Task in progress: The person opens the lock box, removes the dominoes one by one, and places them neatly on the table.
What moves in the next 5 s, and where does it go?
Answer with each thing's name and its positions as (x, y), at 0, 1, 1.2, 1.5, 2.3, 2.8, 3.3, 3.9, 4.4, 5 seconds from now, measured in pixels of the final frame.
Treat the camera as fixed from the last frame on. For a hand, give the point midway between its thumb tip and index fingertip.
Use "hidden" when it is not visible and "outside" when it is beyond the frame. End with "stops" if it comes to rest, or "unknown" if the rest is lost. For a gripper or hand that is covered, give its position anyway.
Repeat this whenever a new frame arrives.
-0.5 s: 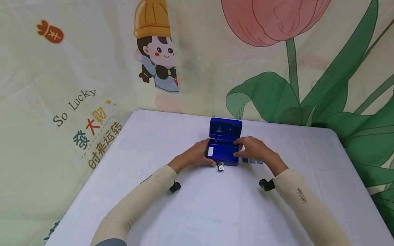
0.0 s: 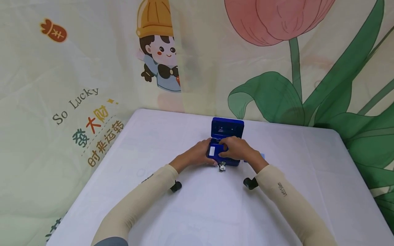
white domino: (212, 151) (212, 151) (212, 151) (213, 150) (213, 150) (213, 151) (215, 151) (221, 149) (225, 148) (229, 148)
right hand: (209, 150) (202, 151) (202, 150) (201, 150) (201, 150) (201, 150) (203, 150) (208, 150) (212, 149) (216, 149)

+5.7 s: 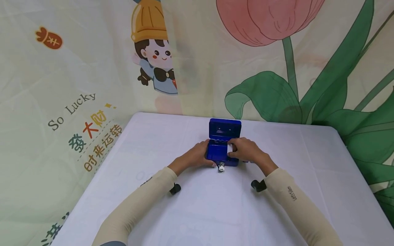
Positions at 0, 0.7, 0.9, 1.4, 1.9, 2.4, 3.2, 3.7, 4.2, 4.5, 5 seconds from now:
white domino: (230, 148) (236, 147) (238, 147) (244, 147) (248, 149) (254, 152) (261, 155) (267, 156) stops
right hand: (217, 149) (223, 148) (226, 148) (231, 148) (235, 150) (241, 153) (248, 155) (252, 156) stops

